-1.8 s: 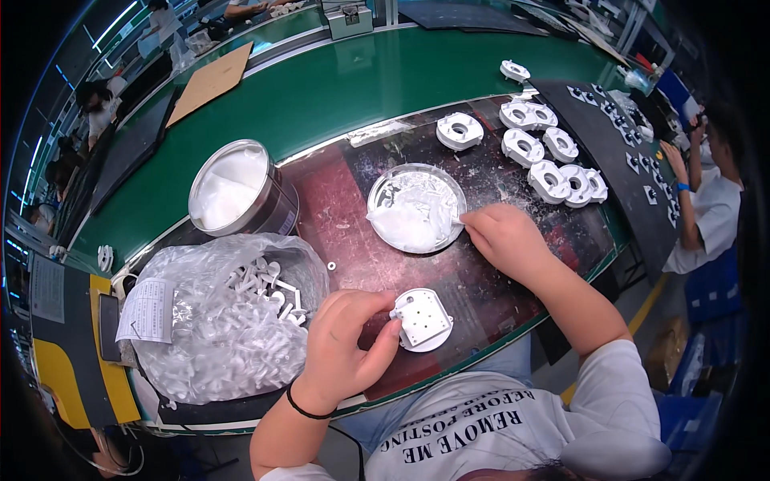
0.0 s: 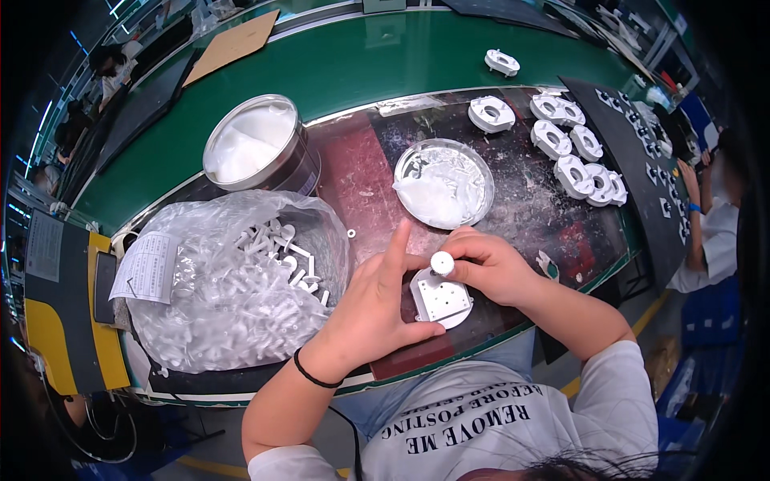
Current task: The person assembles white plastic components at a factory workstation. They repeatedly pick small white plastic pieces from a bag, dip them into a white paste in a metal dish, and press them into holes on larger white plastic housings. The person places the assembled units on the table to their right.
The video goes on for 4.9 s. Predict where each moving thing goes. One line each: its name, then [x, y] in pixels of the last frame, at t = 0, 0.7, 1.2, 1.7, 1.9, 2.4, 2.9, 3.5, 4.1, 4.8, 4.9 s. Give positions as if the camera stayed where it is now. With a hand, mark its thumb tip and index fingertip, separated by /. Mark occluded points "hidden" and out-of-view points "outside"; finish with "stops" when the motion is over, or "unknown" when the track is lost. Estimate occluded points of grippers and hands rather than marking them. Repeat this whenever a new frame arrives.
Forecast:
white housing with square plate: [442, 299] [443, 299] [442, 299] [442, 299] [445, 299] [447, 299] [442, 299] [447, 292] [462, 237] [458, 56] [458, 56]
white plastic pin: [442, 263] [444, 262] [443, 260] [442, 263] [445, 263] [447, 262] [444, 261] [450, 261] [474, 190] [500, 13] [500, 13]
white plastic housing: [502, 63] [502, 63] [502, 63] [502, 63] [502, 63] [502, 63] [502, 63] [502, 63] [502, 63] [399, 39] [387, 38]
left hand: [434, 330]/[402, 216] [433, 331]/[421, 229] [433, 328]/[428, 236] [433, 327]/[434, 239] [432, 327]/[440, 248] [434, 326]/[444, 254] [438, 324]/[432, 224] [440, 327]/[413, 221] [435, 282]/[395, 158] [332, 71]/[296, 58] [313, 88]/[291, 79]
right hand: [441, 277]/[429, 261] [442, 277]/[433, 262] [442, 276]/[432, 261] [443, 278]/[433, 262] [444, 277]/[434, 262] [446, 275]/[436, 259] [448, 274]/[439, 258] [499, 261]/[468, 250] [515, 214]/[493, 208] [505, 212]/[497, 206] [504, 211]/[495, 206]

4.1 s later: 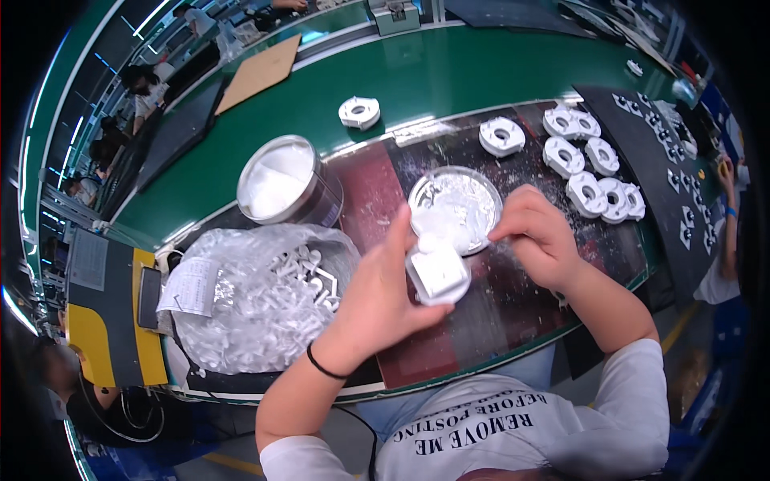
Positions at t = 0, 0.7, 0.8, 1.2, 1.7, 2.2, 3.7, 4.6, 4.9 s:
white housing with square plate: [438, 274] [440, 100] stops
white plastic pin: [428, 244] [475, 49] [475, 49] [475, 49] [475, 49] [475, 49] hidden hidden hidden
white plastic housing: [359, 113] [351, 87] [350, 84] [348, 75] [463, 318] [461, 320] [475, 321] [474, 327] [474, 327]
square metal plate: [686, 236] [686, 236] [686, 236] [686, 236] [686, 236] [686, 236] [551, 317] [474, 324] [473, 324]
left hand: [443, 303]/[398, 194] [353, 98]/[318, 87] [337, 115]/[316, 106] [364, 80]/[342, 60] [461, 346]/[432, 310] [446, 349]/[431, 318] [471, 354]/[460, 288] [473, 355]/[468, 286] [473, 356]/[466, 286]
right hand: [518, 239]/[494, 235] [511, 237]/[500, 233] [510, 236]/[499, 232] [507, 225]/[497, 222] [579, 219]/[576, 213] [684, 258]/[690, 251] [556, 296]/[551, 286] [475, 308]/[489, 296] [472, 308]/[485, 297]

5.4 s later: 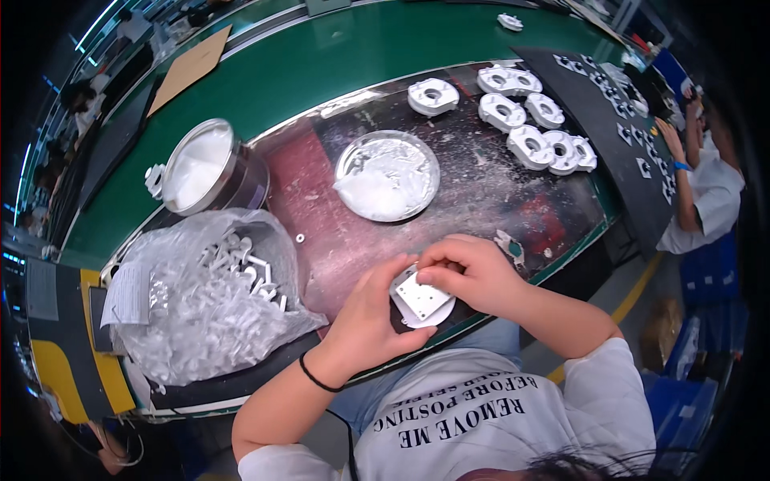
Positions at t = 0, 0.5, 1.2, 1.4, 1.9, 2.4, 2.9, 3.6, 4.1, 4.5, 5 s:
white plastic pin: hidden hidden hidden hidden hidden hidden hidden [244, 247] [381, 268] [440, 170] [432, 184]
left hand: [427, 330]/[404, 256] [429, 330]/[408, 254] [427, 332]/[404, 252] [428, 332]/[405, 253] [425, 328]/[399, 251] [428, 329]/[404, 252] [297, 272]/[286, 248] [252, 256]/[239, 247] [389, 273]/[364, 255] [382, 291]/[374, 255] [390, 300]/[383, 262]
right hand: [422, 279]/[420, 267] [431, 287]/[427, 270] [427, 289]/[430, 279] [427, 290]/[430, 280] [429, 278]/[427, 262] [441, 340]/[431, 302] [476, 290]/[470, 252] [434, 274]/[417, 259] [409, 274]/[388, 263] [455, 183]/[450, 171] [442, 189]/[439, 180]

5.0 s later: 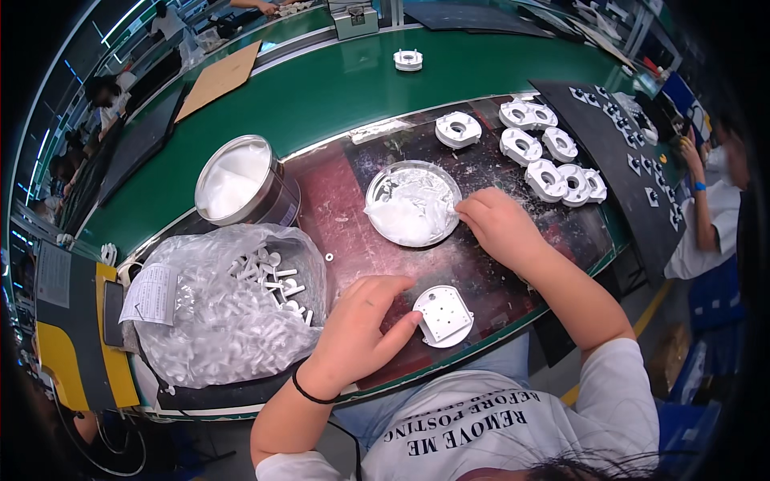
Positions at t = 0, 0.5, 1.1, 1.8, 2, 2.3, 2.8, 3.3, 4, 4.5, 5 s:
white plastic housing: [443, 316] [443, 316] [444, 316] [443, 317] [442, 317] [441, 317] [441, 319] [441, 251] [410, 52] stops
square metal plate: [444, 316] [444, 316] [445, 315] [443, 317] [442, 317] [442, 317] [442, 319] [440, 245] [406, 48] stops
white plastic pin: [455, 213] [452, 215] [469, 244] [442, 279] [441, 283] [441, 282] [438, 293] [418, 201] [390, 45] stops
white plastic housing: [408, 60] [408, 60] [408, 60] [408, 60] [408, 60] [408, 60] [408, 60] [408, 60] [408, 60] [304, 71] [444, 154]
left hand: [413, 318]/[410, 283] [418, 320]/[413, 284] [432, 342]/[415, 276] [440, 348]/[415, 254] [440, 348]/[415, 255] [440, 348]/[417, 257] [440, 348]/[417, 256] [440, 290]/[393, 179] [322, 65]/[276, 66] [268, 110]/[261, 111] [429, 193]/[416, 129]
right hand: [465, 218]/[462, 209] [464, 224]/[461, 216] [480, 250]/[461, 247] [443, 293]/[437, 279] [443, 293]/[442, 283] [445, 296]/[440, 281] [452, 298]/[441, 282] [532, 278]/[528, 263] [538, 293]/[533, 288] [537, 284]/[533, 277] [537, 277]/[532, 272]

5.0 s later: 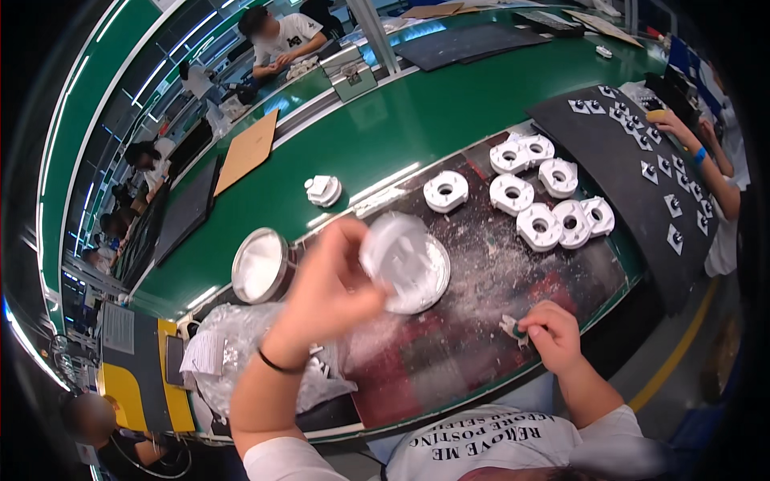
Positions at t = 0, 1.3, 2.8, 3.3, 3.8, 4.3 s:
white plastic housing: [395, 249] [422, 371] [420, 378] [425, 373] [432, 371] [433, 371]
square metal plate: [675, 239] [675, 239] [644, 244] [467, 371] [422, 375] [422, 376]
left hand: [385, 286]/[371, 228] [410, 382]/[424, 355] [431, 405]/[410, 359] [434, 401]/[407, 339] [448, 399]/[401, 334] [449, 400]/[403, 333]
right hand: [529, 330]/[523, 326] [587, 301]/[592, 280] [641, 262]/[648, 252] [490, 356]/[490, 345] [437, 367]/[438, 342] [437, 367]/[439, 348]

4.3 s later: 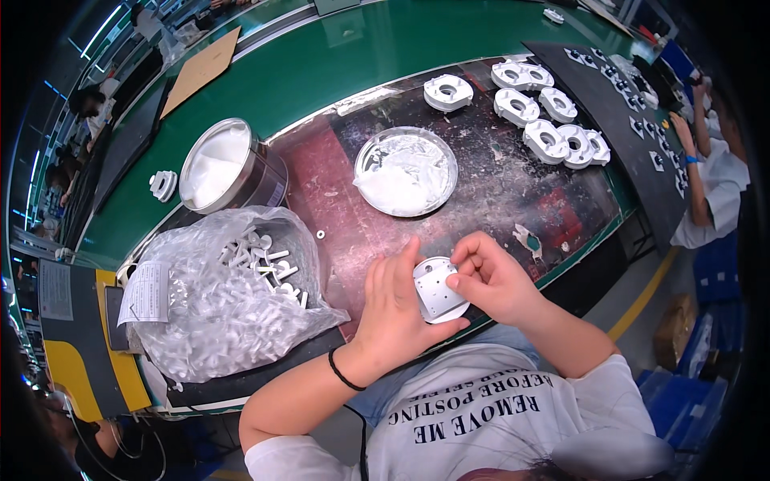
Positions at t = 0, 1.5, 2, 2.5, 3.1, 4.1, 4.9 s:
white plastic housing: [439, 290] [444, 297] [446, 294] [444, 294] [442, 295] [435, 305] [435, 305]
square metal plate: [440, 290] [444, 295] [444, 294] [443, 294] [442, 295] [435, 305] [435, 305]
left hand: [459, 325]/[411, 238] [450, 317]/[411, 237] [450, 317]/[416, 240] [451, 320]/[414, 241] [453, 320]/[415, 241] [286, 251]/[286, 239] [398, 297]/[386, 283]
right hand: [450, 282]/[449, 259] [443, 268]/[451, 256] [441, 272]/[450, 259] [446, 280]/[455, 268] [461, 304]/[455, 280] [496, 293]/[492, 283] [426, 285]/[412, 275]

